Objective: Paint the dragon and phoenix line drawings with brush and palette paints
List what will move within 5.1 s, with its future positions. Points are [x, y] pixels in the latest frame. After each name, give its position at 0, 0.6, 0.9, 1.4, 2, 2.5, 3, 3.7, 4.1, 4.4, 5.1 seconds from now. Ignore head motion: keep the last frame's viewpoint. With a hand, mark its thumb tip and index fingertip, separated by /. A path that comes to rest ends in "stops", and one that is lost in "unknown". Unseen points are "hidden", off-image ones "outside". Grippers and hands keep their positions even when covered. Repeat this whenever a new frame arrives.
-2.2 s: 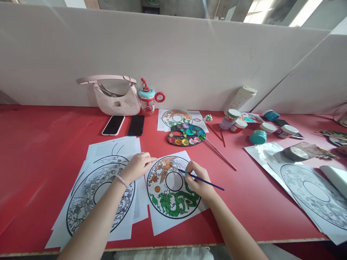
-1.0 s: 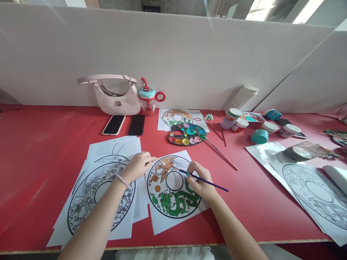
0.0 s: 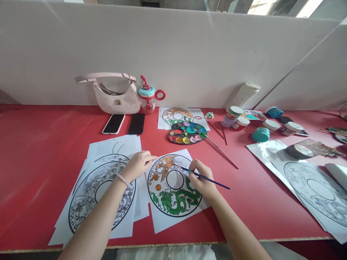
blue-handled paintbrush: [205, 178] [206, 179] [205, 180] [208, 181] [209, 181] [216, 183] [216, 186] [217, 188] [216, 189] stops
partly painted dragon and phoenix sheet: [176, 183] [176, 183] [176, 183] [174, 180] [179, 196] stops
left hand: [152, 159]/[159, 158] [152, 159]/[159, 158] [153, 159]/[159, 159] [165, 174]/[166, 154] [167, 176]/[168, 163] [162, 169]/[167, 168] stops
right hand: [192, 173]/[194, 175] [192, 174]/[194, 175] [191, 174]/[193, 176] [193, 169]/[190, 168] [190, 166]/[189, 169] [185, 173]/[194, 180] stops

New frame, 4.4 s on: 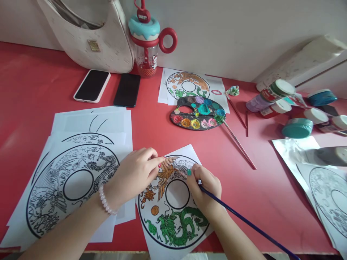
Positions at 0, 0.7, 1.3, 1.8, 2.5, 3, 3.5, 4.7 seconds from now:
blue-handled paintbrush: [236, 214] [234, 214] [232, 216] [231, 216] [230, 215] [230, 214] [229, 214] [226, 213]
right hand: [191, 172]/[201, 188] [190, 171]/[201, 187] [188, 172]/[199, 187] [188, 171]/[200, 187] [187, 171]/[198, 187] [189, 170]/[199, 186] [187, 170]/[197, 186] [185, 168]/[194, 183]

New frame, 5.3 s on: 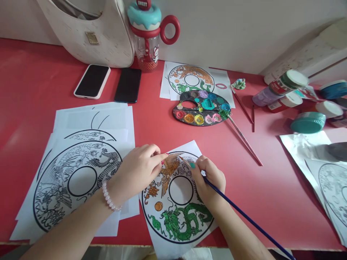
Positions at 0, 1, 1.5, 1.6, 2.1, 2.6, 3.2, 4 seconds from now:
blue-handled paintbrush: [234, 207] [230, 201] [226, 197] [227, 197] [226, 195] [218, 191] [223, 191] [212, 212]
right hand: [192, 163]/[200, 178] [189, 163]/[198, 176] [189, 162]/[199, 176] [189, 163]/[199, 177] [191, 164]/[199, 177] [191, 164]/[198, 177] [196, 164]/[203, 177] [200, 186]/[199, 182]

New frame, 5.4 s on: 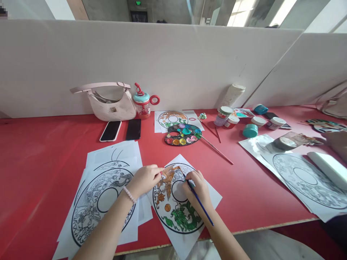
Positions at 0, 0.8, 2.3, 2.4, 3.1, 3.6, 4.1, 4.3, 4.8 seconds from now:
blue-handled paintbrush: [196, 196] [200, 199] [199, 200] [201, 201] [231, 211] [238, 222] [218, 228] [215, 221] [213, 218]
partly painted dragon and phoenix sheet: [179, 197] [179, 197] [179, 197] [179, 197] [184, 198] [189, 198] [176, 188] [170, 184] [168, 189]
left hand: [159, 172]/[165, 169] [159, 173]/[164, 169] [159, 172]/[165, 169] [159, 172]/[165, 169] [161, 174]/[170, 169] [184, 171]/[188, 166] [186, 171]/[192, 165] [173, 188]/[180, 173] [154, 220]/[147, 196]
right hand: [189, 181]/[188, 183] [190, 182]/[190, 185] [189, 183]/[189, 186] [191, 182]/[190, 184] [215, 194]/[207, 188] [227, 208]/[214, 201] [211, 216]/[198, 204] [204, 206]/[195, 194] [198, 205]/[193, 205]

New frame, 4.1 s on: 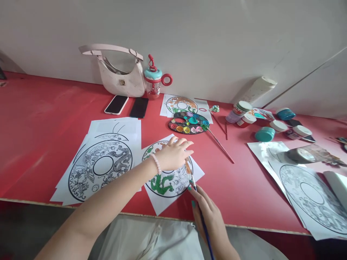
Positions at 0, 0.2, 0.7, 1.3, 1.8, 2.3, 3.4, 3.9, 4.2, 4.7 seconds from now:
blue-handled paintbrush: [202, 214] [200, 207] [199, 204] [215, 202] stops
partly painted dragon and phoenix sheet: [169, 170] [164, 166] [161, 170] stops
left hand: [183, 157]/[190, 153] [166, 169]/[176, 157] [142, 192]/[140, 171] [144, 197]/[141, 174] stops
right hand: [197, 203]/[188, 190] [192, 192]/[187, 180] [187, 190]/[183, 189] [190, 179]/[197, 193] [189, 181]/[196, 195] [189, 182]/[196, 196] [191, 180]/[198, 194] [191, 178]/[200, 193] stops

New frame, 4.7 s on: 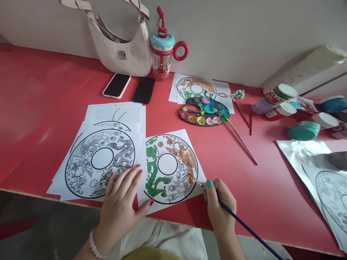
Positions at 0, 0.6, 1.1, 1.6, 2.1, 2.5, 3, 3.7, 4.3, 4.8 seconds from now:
blue-handled paintbrush: [237, 218] [241, 223] [235, 229] [235, 227] [229, 219] [230, 217] [228, 212] [229, 215] [229, 215] [223, 216]
left hand: [147, 196]/[144, 172] [147, 195]/[145, 171] [148, 196]/[144, 172] [146, 195]/[144, 173] [146, 195]/[144, 174] [147, 195]/[143, 174] [147, 195]/[144, 175] [171, 167]/[185, 166] [172, 165]/[182, 165] [172, 166]/[182, 166]
right hand: [207, 181]/[213, 200] [204, 184]/[212, 204] [197, 192]/[206, 209] [200, 189]/[208, 204] [193, 188]/[202, 200] [194, 188]/[200, 197] [193, 187]/[200, 197] [195, 187]/[202, 198] [195, 186]/[201, 197] [192, 187]/[199, 197]

